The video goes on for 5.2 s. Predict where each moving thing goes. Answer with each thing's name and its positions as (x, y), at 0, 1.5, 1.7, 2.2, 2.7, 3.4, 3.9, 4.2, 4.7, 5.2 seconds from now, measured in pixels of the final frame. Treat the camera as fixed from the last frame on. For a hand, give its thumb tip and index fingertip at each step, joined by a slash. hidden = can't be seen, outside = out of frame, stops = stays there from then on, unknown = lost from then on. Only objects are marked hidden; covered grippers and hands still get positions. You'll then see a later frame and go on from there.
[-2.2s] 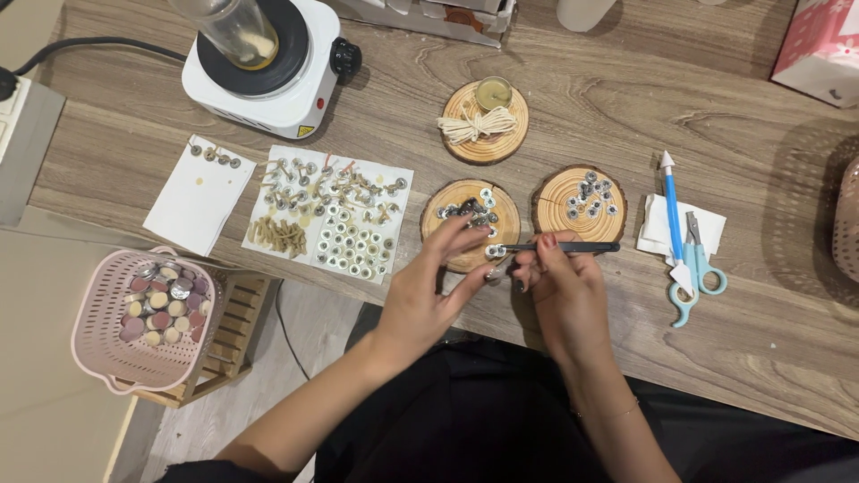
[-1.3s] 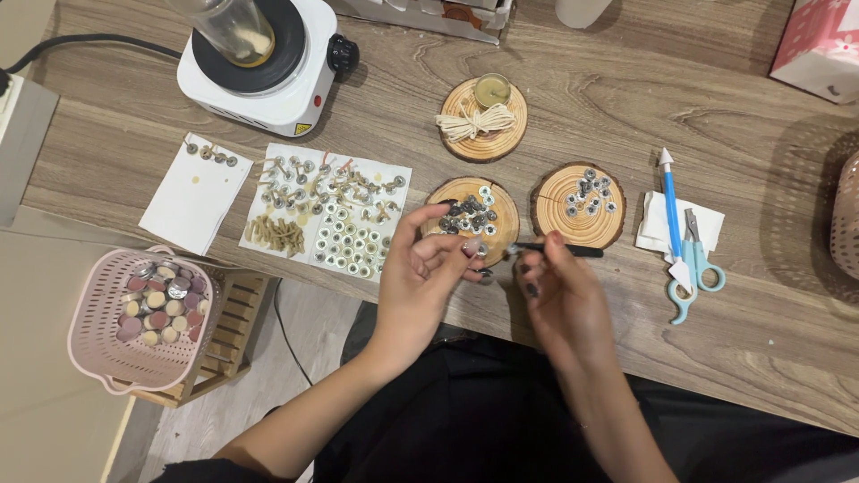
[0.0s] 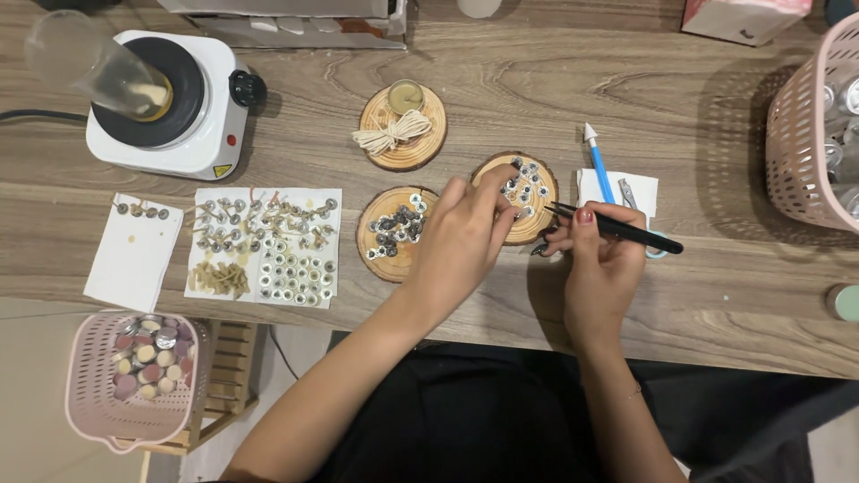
black tweezers: (615, 227) (492, 258) (488, 261) (490, 263) (497, 264) (497, 260) (498, 263) (498, 269) (496, 271) (467, 256)
left hand: (512, 213)/(513, 171) (378, 284)/(359, 242) (382, 287)/(364, 247) (385, 284)/(362, 245) (417, 246)/(415, 198) (408, 241)/(397, 196) (425, 245)/(411, 197) (394, 259)/(373, 211) (402, 278)/(360, 222) (407, 282)/(377, 236)
right hand: (581, 210)/(585, 208) (460, 258)/(462, 253) (457, 260)/(462, 249) (456, 260)/(462, 250) (465, 262)/(474, 247) (464, 262)/(473, 247) (464, 263)/(472, 249) (467, 267)/(475, 251) (458, 279)/(469, 255) (436, 262)/(444, 243)

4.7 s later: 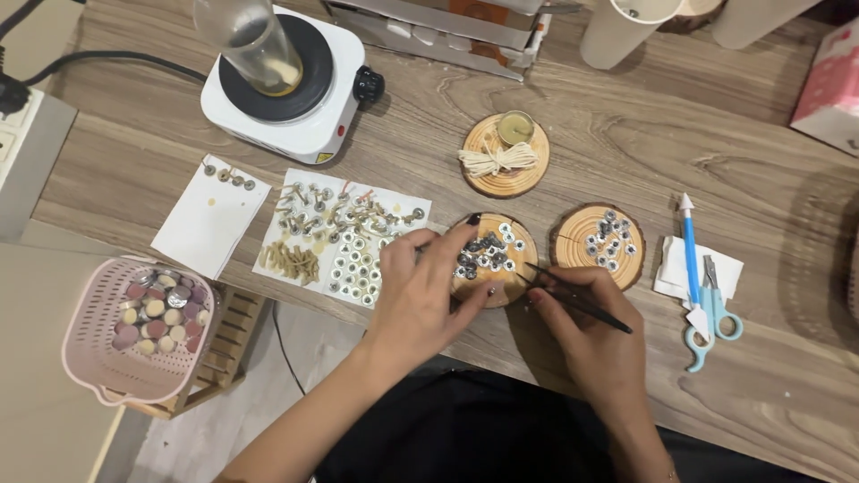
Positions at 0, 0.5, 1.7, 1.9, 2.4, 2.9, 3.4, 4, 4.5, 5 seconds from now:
black tweezers: (577, 299) (552, 279) (568, 275) (571, 273) (567, 277) (575, 277) (591, 288) (581, 285) (582, 286) (620, 284)
round metal wick tab: hidden hidden (493, 261) (510, 260) (505, 268) (504, 268) (516, 274) (510, 276) (508, 264) hidden
left hand: (487, 287)/(469, 224) (489, 291)/(479, 242) (484, 289)/(461, 233) (493, 287)/(478, 237) (503, 294)/(510, 253) (485, 283)/(485, 262) (476, 303)/(478, 288) (480, 274)/(487, 254) (499, 268)/(505, 259) (507, 247)/(509, 221)
right hand: (535, 299)/(549, 278) (518, 278)/(529, 261) (534, 272)/(536, 266) (560, 265)/(545, 267) (557, 267)/(546, 279) (551, 271)/(543, 274) (558, 275)/(555, 279) (560, 276)/(552, 282) (561, 276)/(550, 280) (595, 275)/(584, 269)

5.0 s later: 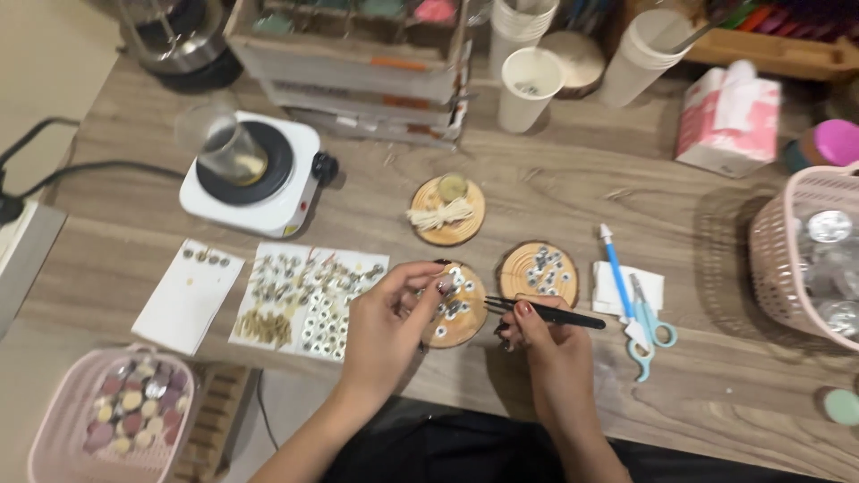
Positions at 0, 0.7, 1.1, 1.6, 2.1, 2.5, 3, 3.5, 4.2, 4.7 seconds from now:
black tweezers: (545, 313) (569, 253) (492, 229) (476, 238) (478, 246) (480, 256) (445, 263) (440, 267) (427, 265) (421, 267)
pink tissue pack: (727, 123) (727, 123) (717, 117) (727, 147) stops
round metal wick tab: hidden hidden hidden hidden hidden hidden (584, 177) (568, 185) (527, 214) (493, 279)
left hand: (439, 290)/(439, 268) (523, 285)/(518, 271) (463, 260)/(465, 255) (441, 275)/(445, 266) unknown
right hand: (523, 307)/(516, 304) (574, 251)/(556, 232) (657, 132)/(692, 95) (645, 98)/(657, 83) (651, 101)/(658, 87) (615, 166)/(607, 156) (590, 178)/(590, 167) (575, 187)/(579, 179) (537, 227)/(529, 218) (502, 293)/(495, 272)

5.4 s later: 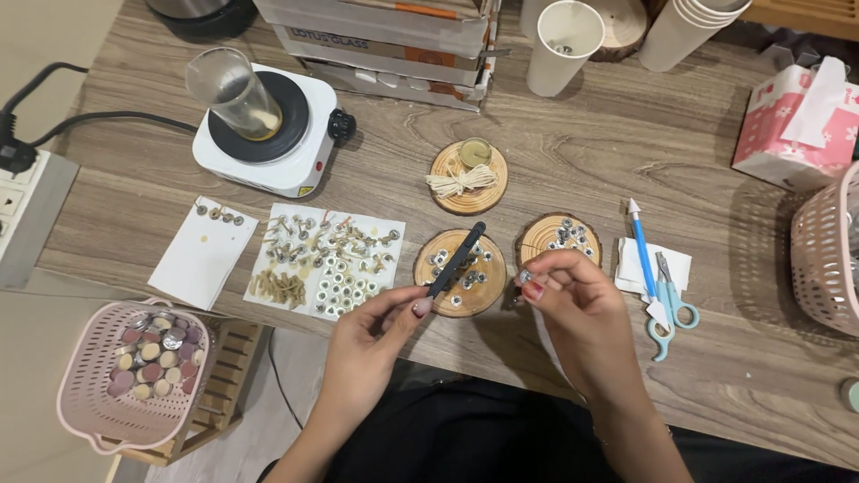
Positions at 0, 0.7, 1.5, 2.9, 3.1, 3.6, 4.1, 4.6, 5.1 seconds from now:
black tweezers: (455, 262) (444, 257) (451, 260) (556, 298) (555, 300) (542, 305) (538, 307) (517, 318) (532, 313)
left hand: (423, 311)/(427, 295) (410, 305)/(418, 289) (415, 306)/(422, 287) (447, 306)/(447, 287) (447, 317)/(449, 297) (429, 262)/(422, 230) (441, 216)/(421, 168) (435, 260)/(422, 213) (462, 321)/(461, 296)
right hand: (534, 287)/(534, 268) (505, 294)/(500, 285) (497, 287)/(491, 270) (535, 304)/(534, 280) (532, 305)/(531, 282) (521, 310)/(522, 289) (518, 312)/(519, 293) (499, 324)/(501, 309) (509, 315)/(513, 302)

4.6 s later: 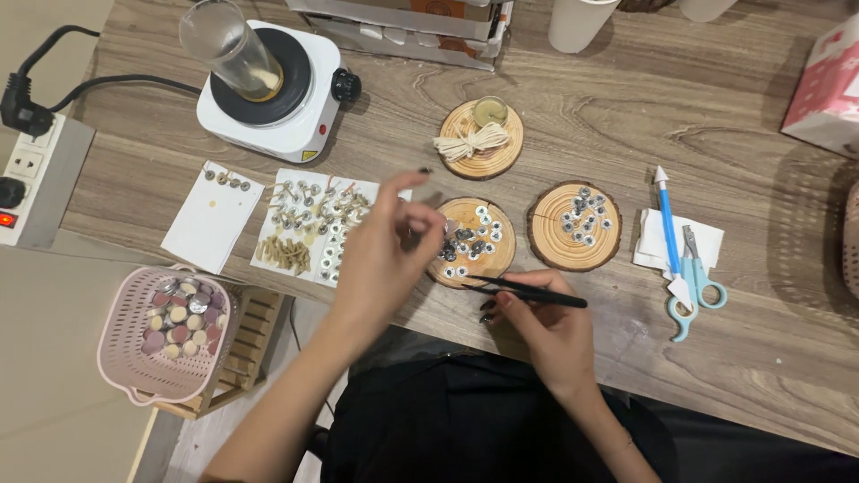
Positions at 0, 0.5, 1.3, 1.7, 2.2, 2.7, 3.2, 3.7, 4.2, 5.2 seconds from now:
black tweezers: (526, 291) (542, 286) (532, 296) (558, 296) (571, 302) (553, 309) (535, 302) (543, 297) stops
left hand: (438, 228)/(424, 179) (466, 292)/(464, 267) (443, 297)/(418, 254) (450, 296)/(426, 250) (459, 294)/(431, 242) (453, 285)/(426, 236) (438, 263)/(430, 222) (425, 285)/(415, 240) (427, 270)/(409, 225) (423, 284)/(410, 237)
right hand: (506, 296)/(509, 281) (518, 288)/(523, 274) (513, 301)/(517, 282) (525, 300)/(533, 278) (549, 298)/(562, 277) (531, 308)/(548, 285) (512, 299)/(524, 280) (518, 294)/(529, 278) stops

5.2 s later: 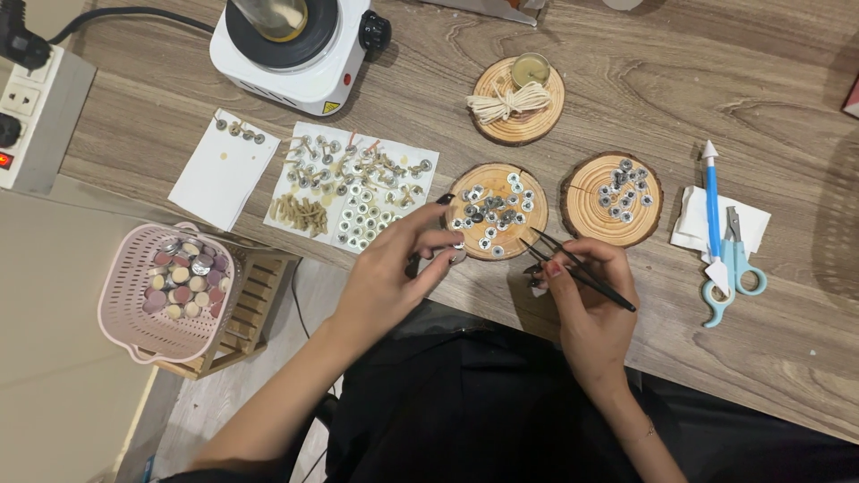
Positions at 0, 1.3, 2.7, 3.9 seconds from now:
left hand: (452, 257)/(442, 205) (472, 267)/(446, 192) (485, 215)/(491, 158) (482, 224)/(494, 161)

